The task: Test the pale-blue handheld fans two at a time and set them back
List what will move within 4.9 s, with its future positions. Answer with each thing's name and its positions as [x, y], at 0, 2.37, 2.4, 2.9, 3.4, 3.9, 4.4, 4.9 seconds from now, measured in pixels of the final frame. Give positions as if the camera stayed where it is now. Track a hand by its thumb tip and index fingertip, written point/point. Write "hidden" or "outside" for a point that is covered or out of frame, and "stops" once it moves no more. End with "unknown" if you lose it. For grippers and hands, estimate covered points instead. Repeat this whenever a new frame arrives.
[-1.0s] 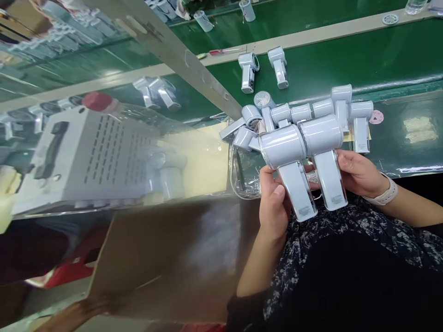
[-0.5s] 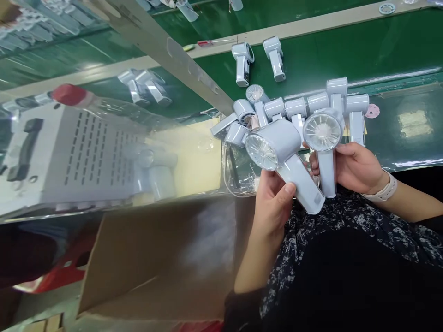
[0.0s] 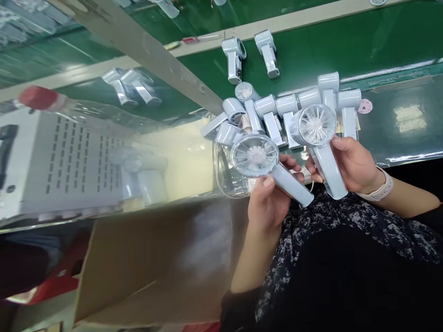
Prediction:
pale-blue handheld fan: [269, 166] [227, 148] [223, 143] [259, 172] [338, 153] [316, 153] [309, 154] [313, 153]
pale-blue handheld fan: [321, 144] [368, 100] [369, 99] [371, 139] hidden hidden hidden hidden
left hand: [276, 175]/[286, 161] [226, 149]/[203, 134] [224, 145]/[202, 132] [273, 172]/[234, 146] [362, 163]/[327, 113] [308, 173]/[301, 123] [305, 171]/[279, 123] [314, 171]/[287, 126]

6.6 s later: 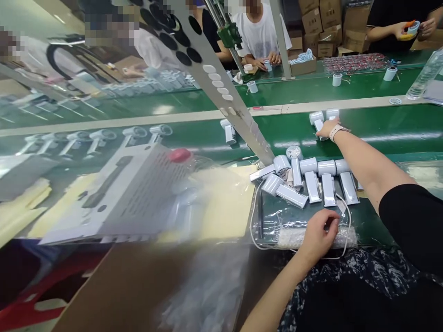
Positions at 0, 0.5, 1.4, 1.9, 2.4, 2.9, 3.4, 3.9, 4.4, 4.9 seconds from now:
pale-blue handheld fan: hidden [293, 184] [272, 199] [270, 201] [266, 202] [273, 219] [281, 211] [287, 213] [292, 201] [288, 205]
pale-blue handheld fan: hidden [309, 157] [294, 177] [293, 178] [288, 180] [290, 185] [294, 180] [338, 188] [343, 192] [346, 197]
white charging cable: [348, 231] [348, 231] [327, 262] [336, 271] [341, 280] [338, 277] [359, 259] stops
left hand: [337, 223]/[340, 224] [296, 198]/[307, 182] [259, 225]/[298, 212] [255, 232]/[300, 213] [245, 228]/[295, 212] [255, 271]/[305, 229] [305, 241]/[306, 220] [324, 238]/[308, 209] [325, 238]/[314, 205] [315, 229]/[311, 208]

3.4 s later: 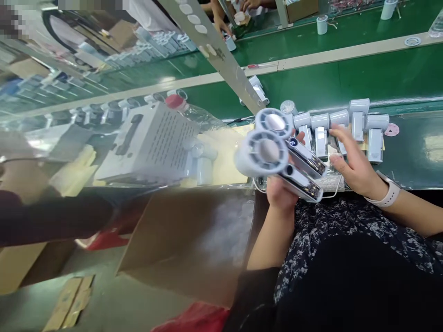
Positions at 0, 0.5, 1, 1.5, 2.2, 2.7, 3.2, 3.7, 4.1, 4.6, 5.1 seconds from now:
pale-blue handheld fan: [274, 164] [285, 165] [289, 155] [286, 159] [290, 162] [298, 161] [309, 164] [313, 162] [297, 157] [294, 141] [305, 143]
pale-blue handheld fan: [285, 135] [327, 140] [331, 144] [334, 148] [333, 149] [336, 147] [349, 152] [347, 155] [347, 148] [349, 132] [350, 130]
left hand: [284, 174]/[292, 164] [308, 181]/[296, 159] [308, 180]/[303, 157] [301, 174]/[300, 159] [305, 176]/[304, 160] [309, 171]/[299, 164] [303, 186]/[300, 167] [302, 177]/[305, 168] [319, 180]/[313, 153] [295, 150]/[311, 140] [309, 162]/[304, 144]
right hand: [327, 157]/[320, 148] [330, 163]/[324, 152] [333, 170]/[327, 150] [338, 164]/[331, 157] [336, 161]/[330, 161] [344, 150]/[332, 157] [362, 160]/[340, 165] [357, 154]/[346, 166] [351, 143]/[338, 156] [353, 127]/[336, 135] [367, 129]/[348, 117]

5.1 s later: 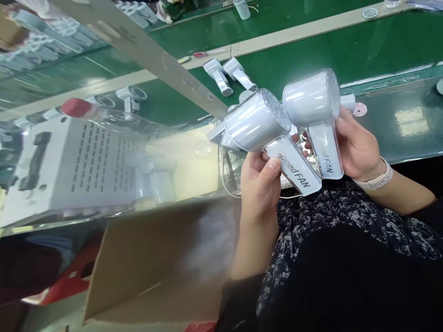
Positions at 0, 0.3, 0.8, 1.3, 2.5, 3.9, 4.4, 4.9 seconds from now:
pale-blue handheld fan: [270, 138] [273, 136] [266, 132] [271, 136] [287, 151] [251, 159] hidden hidden
pale-blue handheld fan: [317, 116] [317, 121] [314, 117] [311, 117] [329, 138] [367, 143] [373, 145] [343, 166]
left hand: [276, 159]/[271, 139] [269, 147]/[287, 134] [265, 140]/[284, 134] [265, 144]/[276, 131] [303, 162]/[285, 144] [244, 149]/[214, 138] [297, 146]/[293, 130] [335, 191]/[350, 173]
right hand: [332, 113]/[313, 102] [331, 119]/[314, 102] [331, 119]/[313, 102] [323, 117]/[311, 103] [320, 158]/[316, 123] [356, 164]/[353, 112] [364, 159]/[351, 131] [375, 163]/[319, 146]

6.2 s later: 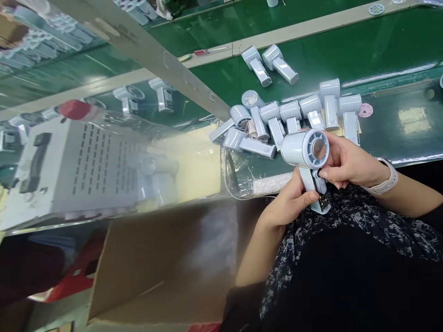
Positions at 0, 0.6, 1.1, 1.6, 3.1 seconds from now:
pale-blue handheld fan: [309, 163] [299, 158] [295, 156] [293, 159] [285, 166]
left hand: [318, 193]/[319, 169] [313, 184]/[309, 165] [314, 181]/[304, 160] [300, 184]/[310, 157] [289, 191]/[302, 167]
right hand: [314, 180]/[296, 139] [310, 169]/[304, 136] [305, 159]/[319, 161] [316, 185]/[319, 192] [419, 110]/[420, 111]

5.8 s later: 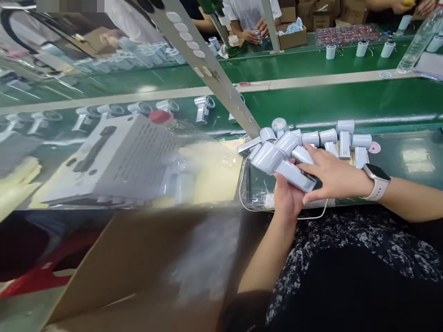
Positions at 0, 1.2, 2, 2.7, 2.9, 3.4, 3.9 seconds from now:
pale-blue handheld fan: [280, 166] [263, 185] [263, 190] [267, 176] [279, 179] [287, 181] [289, 181]
pale-blue handheld fan: [294, 148] [277, 161] [279, 164] [327, 157] [328, 162] [330, 162] [327, 164]
white charging cable: [323, 213] [312, 224] [314, 226] [326, 213] stops
left hand: [276, 173]/[294, 164] [232, 198]/[280, 185] [229, 207]/[281, 189] [282, 189]/[279, 172] [300, 198]/[289, 178] [305, 209]/[297, 177] [303, 207]/[299, 176]
right hand: [300, 196]/[293, 164] [304, 209]/[315, 217] [309, 196]/[319, 208] [326, 184]/[317, 168] [327, 185]/[319, 169] [329, 184]/[323, 171] [329, 186]/[319, 170]

